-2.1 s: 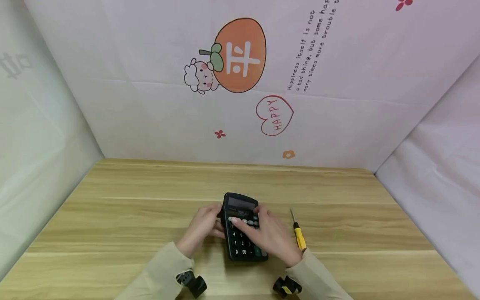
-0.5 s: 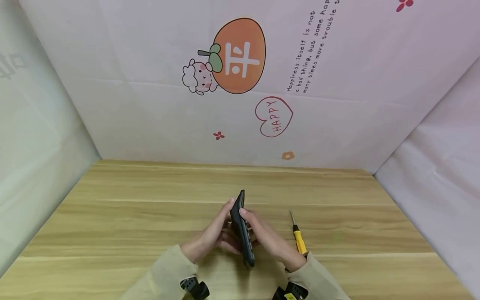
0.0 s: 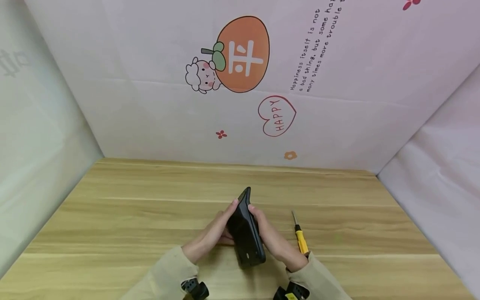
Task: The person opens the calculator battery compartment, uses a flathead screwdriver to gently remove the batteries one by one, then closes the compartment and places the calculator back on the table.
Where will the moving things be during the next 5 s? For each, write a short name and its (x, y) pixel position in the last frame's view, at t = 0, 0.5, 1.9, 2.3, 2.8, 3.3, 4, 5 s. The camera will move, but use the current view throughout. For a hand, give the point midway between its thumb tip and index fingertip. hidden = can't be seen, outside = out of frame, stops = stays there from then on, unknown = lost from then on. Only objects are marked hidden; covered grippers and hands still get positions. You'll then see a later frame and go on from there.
left hand: (245, 212) (244, 218) (229, 215) (227, 216) (227, 217) stops
right hand: (249, 209) (254, 209) (261, 210) (259, 212) (260, 215) (260, 220) (260, 222) (259, 224)

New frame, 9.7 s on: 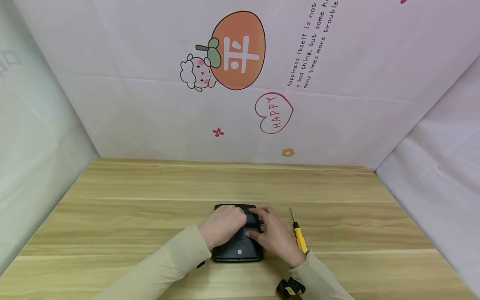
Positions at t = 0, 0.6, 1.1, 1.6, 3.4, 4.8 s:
black battery cover: (241, 213) (243, 210) (242, 209) hidden (196, 215) hidden
left hand: (244, 225) (244, 216) (246, 212) (237, 208) (197, 220) (215, 217)

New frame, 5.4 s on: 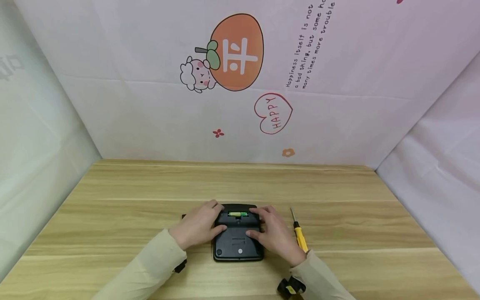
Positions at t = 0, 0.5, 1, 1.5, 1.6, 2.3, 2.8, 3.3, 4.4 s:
yellow-handled screwdriver: (298, 230) (298, 230) (298, 230) (298, 230) (298, 230) (298, 230) (297, 231) (291, 227) (282, 224)
right hand: (253, 221) (253, 221) (253, 221) (253, 221) (253, 221) (287, 223) (299, 231) (295, 229) (286, 224)

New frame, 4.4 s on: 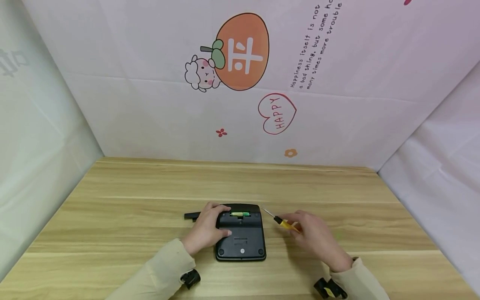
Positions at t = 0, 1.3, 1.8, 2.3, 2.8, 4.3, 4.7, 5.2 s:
yellow-handled screwdriver: (285, 224) (273, 213) (259, 209) (267, 208) (277, 212) (272, 213) (276, 219) (267, 211)
right hand: (289, 225) (281, 213) (272, 214) (277, 211) (285, 213) (283, 214) (285, 218) (280, 214)

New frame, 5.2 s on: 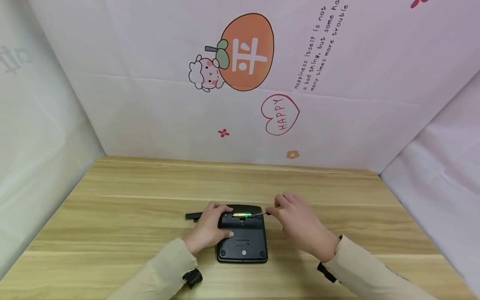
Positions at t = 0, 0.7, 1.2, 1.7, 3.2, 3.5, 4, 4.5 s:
yellow-handled screwdriver: (270, 212) (277, 218) (274, 215) (268, 210) (272, 221) (278, 217) (285, 220) (291, 222)
right hand: (283, 216) (287, 219) (286, 217) (282, 214) (285, 222) (289, 219) (290, 221) (295, 223)

